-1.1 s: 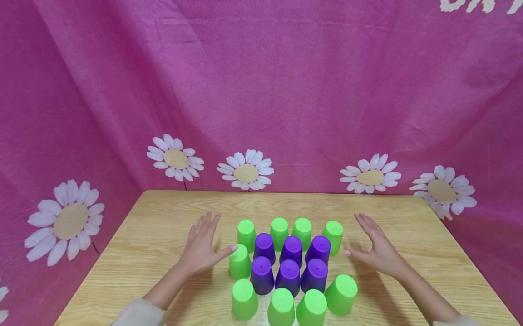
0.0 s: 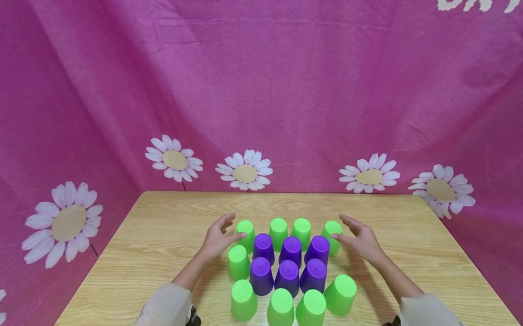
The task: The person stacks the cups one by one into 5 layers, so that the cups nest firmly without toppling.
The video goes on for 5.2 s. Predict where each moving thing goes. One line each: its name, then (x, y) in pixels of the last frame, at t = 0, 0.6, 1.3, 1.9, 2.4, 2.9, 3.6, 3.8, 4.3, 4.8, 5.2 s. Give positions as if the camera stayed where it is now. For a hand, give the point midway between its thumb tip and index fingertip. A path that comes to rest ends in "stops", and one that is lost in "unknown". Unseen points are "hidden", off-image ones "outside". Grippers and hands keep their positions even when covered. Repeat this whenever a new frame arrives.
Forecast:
green plastic cup: (245, 234) (245, 233) (244, 229) (243, 221) (247, 217) stops
green plastic cup: (332, 236) (332, 236) (332, 236) (331, 236) (332, 235) (331, 235) (337, 233) (340, 228) (337, 209) (320, 197) (304, 198)
left hand: (244, 221) (249, 224) (249, 219) (247, 211) (250, 206) (251, 204) (243, 208) (238, 210) (237, 224) (245, 244) (244, 248)
right hand: (337, 221) (334, 224) (333, 225) (333, 225) (333, 226) (333, 226) (340, 222) (343, 217) (340, 199) (324, 188) (307, 189)

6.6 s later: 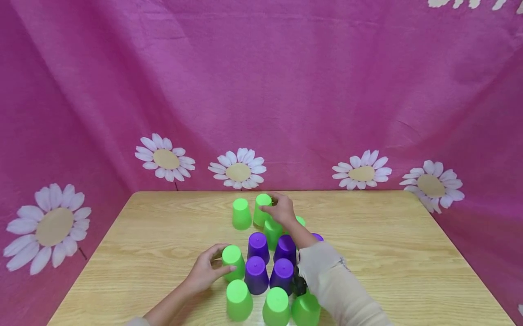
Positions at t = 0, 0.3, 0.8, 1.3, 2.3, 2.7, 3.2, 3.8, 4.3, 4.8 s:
green plastic cup: (234, 263) (233, 262) (233, 263) (232, 259) (231, 226) (240, 216) (258, 206) (273, 197) (280, 197) (283, 204)
green plastic cup: (300, 222) (300, 222) (300, 222) (300, 222) (300, 222) (300, 222) (296, 232) (296, 233) (300, 232) (302, 231)
left hand: (240, 253) (239, 253) (239, 254) (237, 249) (235, 215) (243, 205) (261, 194) (276, 187) (283, 189) (287, 197)
right hand: (267, 199) (265, 203) (267, 203) (272, 199) (297, 212) (300, 218) (298, 219) (298, 221) (301, 220) (304, 218)

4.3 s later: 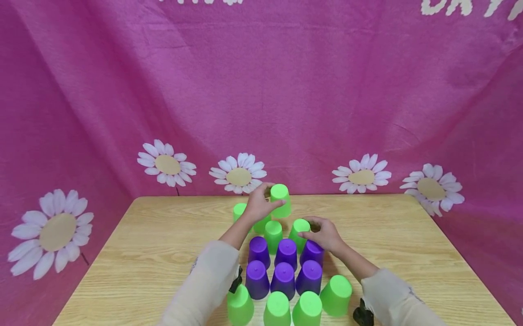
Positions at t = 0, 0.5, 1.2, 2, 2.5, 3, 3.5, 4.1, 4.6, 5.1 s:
green plastic cup: (280, 200) (283, 207) (287, 214) (287, 220) (281, 219) stops
green plastic cup: (299, 233) (301, 232) (304, 230) (303, 232) (303, 229) (303, 226) (300, 224) (301, 222) stops
left hand: (283, 192) (288, 200) (290, 206) (288, 213) (288, 205) (277, 205) (261, 217) (260, 230) (253, 246) (246, 258)
right hand: (301, 224) (305, 221) (307, 219) (306, 220) (307, 216) (309, 212) (306, 210) (308, 209) (311, 203) (301, 206)

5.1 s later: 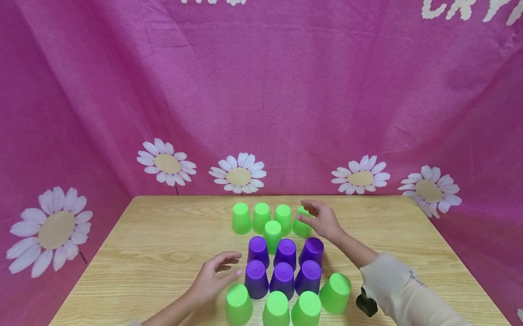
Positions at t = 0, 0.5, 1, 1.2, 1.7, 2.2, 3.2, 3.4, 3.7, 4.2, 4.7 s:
green plastic cup: (272, 235) (272, 235) (272, 235) (273, 236) (273, 236) (275, 232) (300, 205) (307, 203) (320, 202) (331, 206) (328, 217)
green plastic cup: (239, 304) (239, 304) (239, 304) (238, 304) (239, 303) (239, 303) (232, 293) (231, 292) (229, 289) (227, 283) (226, 277)
left hand: (246, 258) (246, 276) (247, 282) (246, 284) (247, 289) (246, 290) (239, 279) (239, 278) (237, 275) (235, 270) (232, 264)
right hand: (301, 206) (287, 215) (279, 222) (278, 224) (275, 226) (278, 221) (305, 195) (313, 193) (325, 191) (336, 197) (331, 206)

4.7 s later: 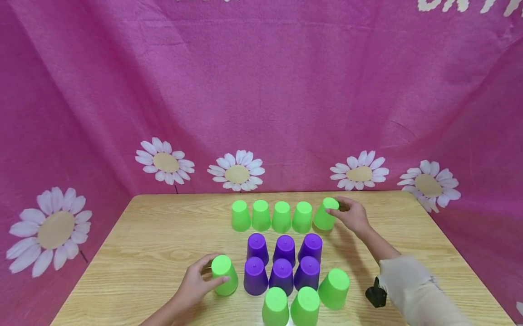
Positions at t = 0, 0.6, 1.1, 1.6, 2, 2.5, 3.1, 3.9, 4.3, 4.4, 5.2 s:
green plastic cup: (225, 274) (225, 271) (226, 261) (224, 249) (224, 242) (225, 234) (226, 226) (234, 211) (238, 204) (239, 203) (245, 198)
green plastic cup: (334, 288) (334, 288) (334, 288) (334, 288) (334, 288) (334, 288) (334, 288) (334, 292) (336, 290) (337, 288) (347, 267)
left hand: (231, 261) (232, 258) (233, 249) (231, 237) (231, 230) (232, 222) (232, 215) (240, 200) (244, 194) (245, 193) (251, 187)
right hand: (330, 202) (328, 206) (329, 205) (338, 208) (338, 219) (338, 243) (336, 267) (337, 274) (338, 273) (339, 272) (352, 253)

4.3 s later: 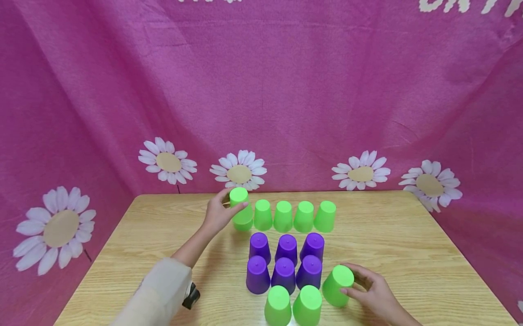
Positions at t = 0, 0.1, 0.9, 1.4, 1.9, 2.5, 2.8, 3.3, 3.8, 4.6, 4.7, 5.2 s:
green plastic cup: (240, 204) (241, 202) (247, 197) (248, 196) stops
green plastic cup: (338, 285) (339, 284) (349, 264) (350, 244) (341, 223) (332, 209) (327, 202) (320, 196) stops
left hand: (246, 194) (247, 192) (253, 187) (255, 186) (256, 185) (256, 184) (256, 183) (256, 183) (255, 183) (245, 183) (243, 182) (238, 179)
right hand: (340, 271) (341, 270) (353, 252) (354, 232) (344, 212) (335, 198) (331, 190) (323, 185) (325, 184) (325, 184) (327, 184) (334, 188)

